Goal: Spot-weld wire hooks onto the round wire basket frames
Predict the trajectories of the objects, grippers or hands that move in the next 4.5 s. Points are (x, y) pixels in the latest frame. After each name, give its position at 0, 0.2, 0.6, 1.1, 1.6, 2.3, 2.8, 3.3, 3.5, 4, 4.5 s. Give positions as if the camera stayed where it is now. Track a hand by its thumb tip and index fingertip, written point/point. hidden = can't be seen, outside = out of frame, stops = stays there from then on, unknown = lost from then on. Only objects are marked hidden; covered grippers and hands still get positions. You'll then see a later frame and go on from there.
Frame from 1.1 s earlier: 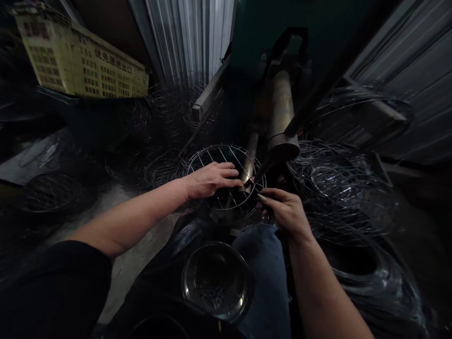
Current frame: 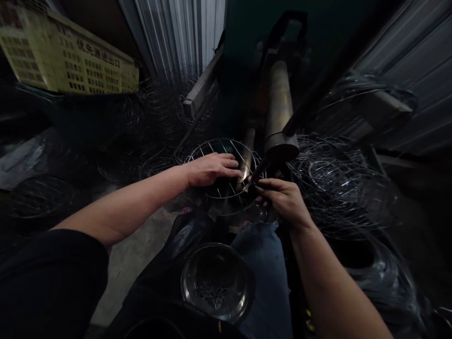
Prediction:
small wire hook: hidden hidden hidden hidden hidden (248, 189) (250, 190) (252, 190) (252, 188) (257, 186) hidden
left hand: (220, 173)/(242, 178) (221, 173)/(242, 178) (224, 175)/(245, 180) (222, 174)/(245, 176) (222, 173)/(241, 174) (227, 171)/(242, 172) (226, 169)/(246, 172) (226, 166)/(248, 171) (226, 165)/(248, 170) (228, 168)/(251, 171) (215, 166)/(240, 165)
right hand: (253, 187)/(253, 184) (253, 187)/(252, 184) (263, 192)/(263, 187) (218, 297)/(216, 301) (234, 297)/(223, 307) (249, 190)/(248, 189) (252, 191)/(253, 189) (254, 191)/(255, 189) (255, 190)/(255, 187) (257, 187)/(257, 185) (212, 273)/(207, 271)

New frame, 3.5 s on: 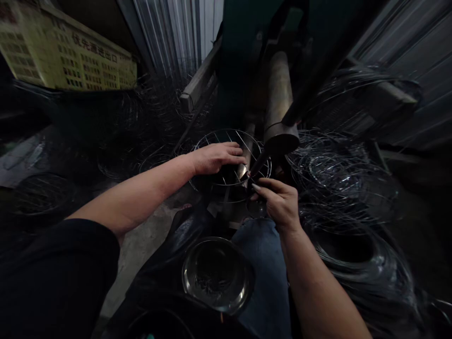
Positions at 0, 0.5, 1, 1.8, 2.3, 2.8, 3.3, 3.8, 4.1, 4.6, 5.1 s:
round wire basket frame: (230, 162) (231, 166) (223, 172) (221, 178) (223, 171) (225, 169) (225, 169) (230, 167) (230, 165) (227, 172) (228, 172)
small wire hook: hidden hidden hidden (253, 208) (245, 194) (249, 192) (248, 190) (250, 185) (252, 182) (252, 182) hidden
left hand: (225, 161)/(247, 166) (227, 164)/(250, 167) (215, 163)/(240, 161) (214, 175)/(235, 165) (217, 168)/(237, 160) (219, 164)/(239, 158) (220, 164)/(240, 159) (223, 160)/(243, 155) (224, 158)/(244, 154) (222, 162)/(242, 155) (219, 163)/(241, 155)
right hand: (254, 186)/(254, 183) (256, 183)/(256, 181) (212, 268)/(207, 266) (252, 217)/(248, 212) (249, 198)/(247, 198) (250, 195)/(249, 194) (250, 193)/(249, 192) (253, 187)/(253, 187) (253, 183)/(255, 181) (256, 182)/(255, 182) (209, 292)/(210, 289)

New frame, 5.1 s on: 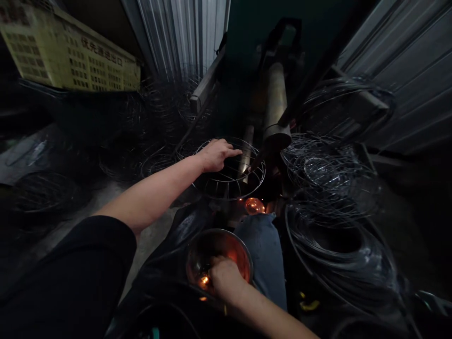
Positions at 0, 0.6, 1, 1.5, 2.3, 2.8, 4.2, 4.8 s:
round wire basket frame: (229, 169) (231, 168) (228, 167) (230, 169) (231, 166) (232, 162) (236, 160) (240, 160)
small wire hook: hidden (224, 277) (273, 248) (254, 257) (262, 202) (246, 178) (246, 182) (251, 183)
left hand: (221, 160)/(240, 154) (222, 161)/(241, 154) (222, 163)/(240, 154) (222, 163)/(241, 155) (225, 162)/(242, 154) (226, 158)/(243, 150) (232, 156)/(249, 152) (233, 156)/(252, 154)
right hand: (211, 282)/(211, 280) (228, 273)/(223, 275) (277, 251)/(272, 247) (262, 257)/(252, 257) (268, 207)/(266, 204) (248, 180)/(245, 176) (247, 183)/(247, 183) (252, 185)/(252, 185)

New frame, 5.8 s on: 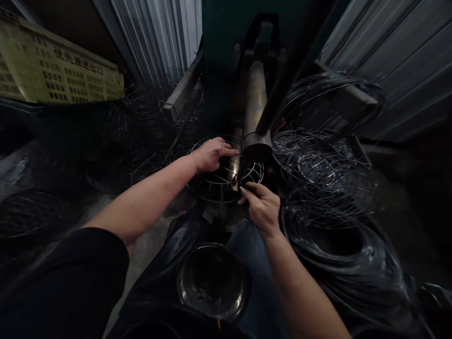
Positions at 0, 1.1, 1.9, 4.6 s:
round wire basket frame: (226, 170) (223, 178) (227, 195) (232, 196)
left hand: (218, 160)/(234, 159) (212, 171)/(232, 157) (219, 200)/(216, 185) (226, 202)/(223, 193)

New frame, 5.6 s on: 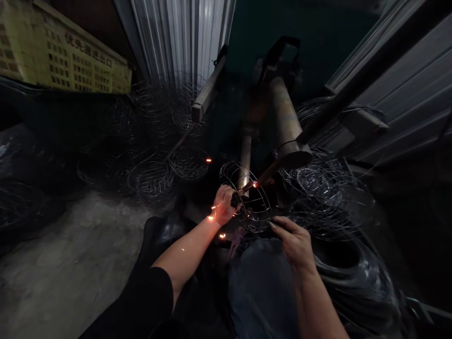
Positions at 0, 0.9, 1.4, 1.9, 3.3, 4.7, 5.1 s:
left hand: (241, 202)/(237, 193) (249, 208)/(235, 190) (251, 212)/(236, 196) (254, 213)/(237, 200) (244, 203)/(233, 197) (237, 196)/(237, 202) (236, 196)/(239, 202)
right hand: (269, 224)/(271, 220) (272, 214)/(273, 209) (273, 214)/(273, 208) (276, 217)/(275, 211) (271, 216)/(272, 211) (271, 203)/(272, 200) (273, 204)/(274, 202)

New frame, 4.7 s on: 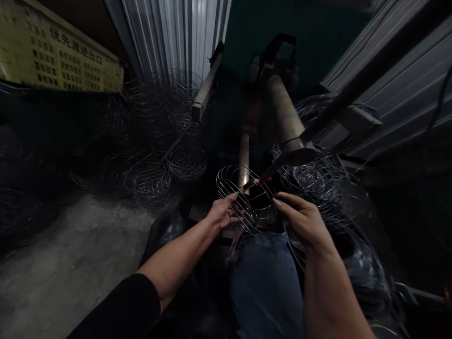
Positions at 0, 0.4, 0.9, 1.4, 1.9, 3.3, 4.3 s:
left hand: (236, 195)/(237, 200) (236, 194)/(239, 200) (235, 220)/(235, 200) (240, 223)/(241, 205) (234, 225)/(238, 200) (260, 200)/(258, 202) (243, 212)/(241, 197)
right hand: (272, 201)/(272, 198) (273, 202)/(273, 200) (285, 232)/(282, 223) (277, 218)/(274, 213) (273, 213)/(272, 212) (273, 211)/(270, 212) (274, 219)/(271, 215)

